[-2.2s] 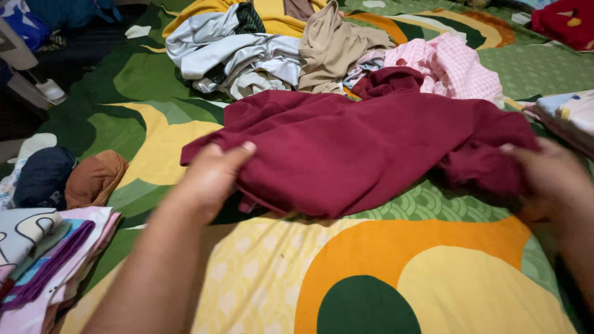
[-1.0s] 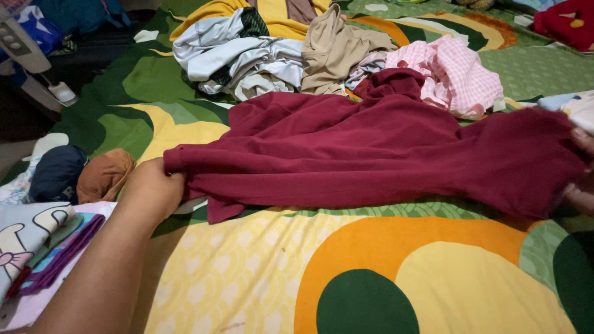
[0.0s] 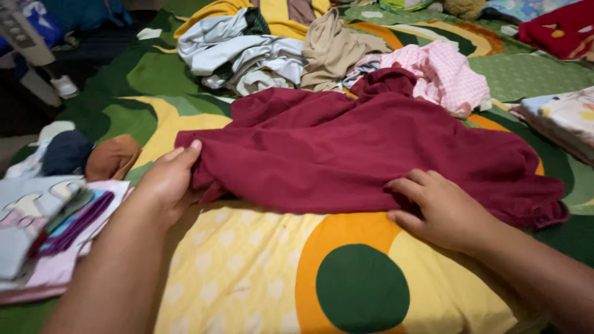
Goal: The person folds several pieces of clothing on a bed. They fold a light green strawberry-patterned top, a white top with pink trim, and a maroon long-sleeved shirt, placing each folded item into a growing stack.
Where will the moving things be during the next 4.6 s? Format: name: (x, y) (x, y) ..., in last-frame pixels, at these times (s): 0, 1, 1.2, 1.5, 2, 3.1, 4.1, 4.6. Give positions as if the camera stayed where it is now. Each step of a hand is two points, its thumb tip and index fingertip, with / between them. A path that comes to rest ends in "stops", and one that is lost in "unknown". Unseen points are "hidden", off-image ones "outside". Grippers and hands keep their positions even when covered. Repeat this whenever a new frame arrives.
maroon shirt: (367, 156) (346, 178) (345, 179) (345, 179) (343, 184) (345, 176) (341, 156) (320, 152)
pink gingham garment: (443, 74) (443, 74) (443, 74) (443, 74) (443, 74) (443, 74) (438, 59) (354, 23)
left hand: (198, 141)/(220, 146) (144, 229)/(142, 226) (161, 219)/(162, 183) (286, 194)/(277, 167) (249, 158)/(244, 156) (248, 130)/(236, 119) stops
right hand: (398, 217)/(394, 183) (469, 242)/(461, 234) (429, 221)/(436, 220) (353, 204)/(345, 176) (462, 126)/(464, 120) (422, 118)/(421, 111) (439, 72)/(456, 72) (343, 58)/(354, 39)

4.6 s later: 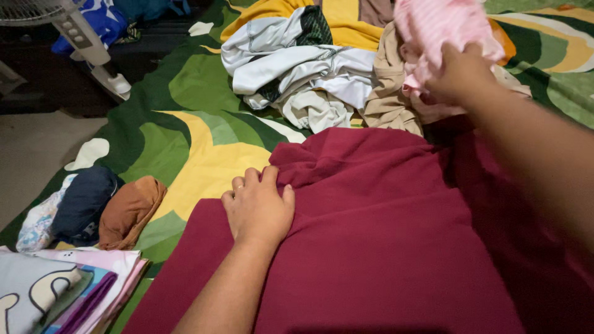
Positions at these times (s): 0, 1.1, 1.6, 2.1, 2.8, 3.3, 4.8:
maroon shirt: (381, 237) (384, 246) (392, 254) (417, 261) (400, 260) (414, 247) (452, 305)
pink gingham garment: (444, 39) (468, 64) stops
tan garment: (392, 88) (395, 84) (402, 75) stops
left hand: (287, 189)/(271, 172) (291, 190)/(273, 170) (280, 168)/(268, 165) (237, 131)/(255, 129) (198, 82)/(207, 74) (261, 125)/(238, 95) (302, 326)/(318, 306)
right hand: (421, 85)/(439, 59) (400, 133)/(392, 121) (455, 166)/(449, 151) outside outside (522, 143)/(532, 129) (330, 286)/(324, 268)

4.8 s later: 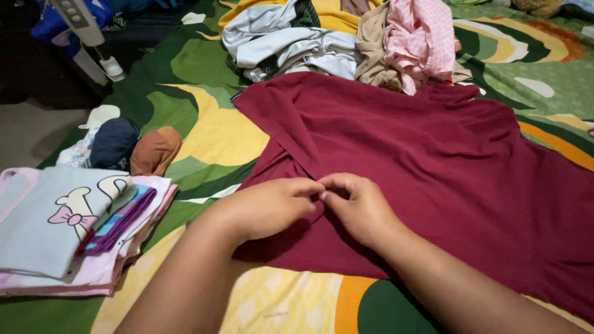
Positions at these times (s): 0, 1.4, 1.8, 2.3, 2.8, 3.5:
maroon shirt: (408, 176) (403, 177) (398, 181) (386, 190) (387, 197) (392, 187)
left hand: (306, 209)/(316, 205) (260, 163)/(243, 170) (247, 211)/(245, 200) (168, 212)/(172, 213) (179, 234)/(177, 201) (272, 183)/(252, 160)
right hand: (324, 192)/(319, 182) (323, 192)/(324, 152) (319, 264)/(316, 200) (363, 278)/(361, 260) (397, 284)/(383, 267) (456, 278)/(446, 254)

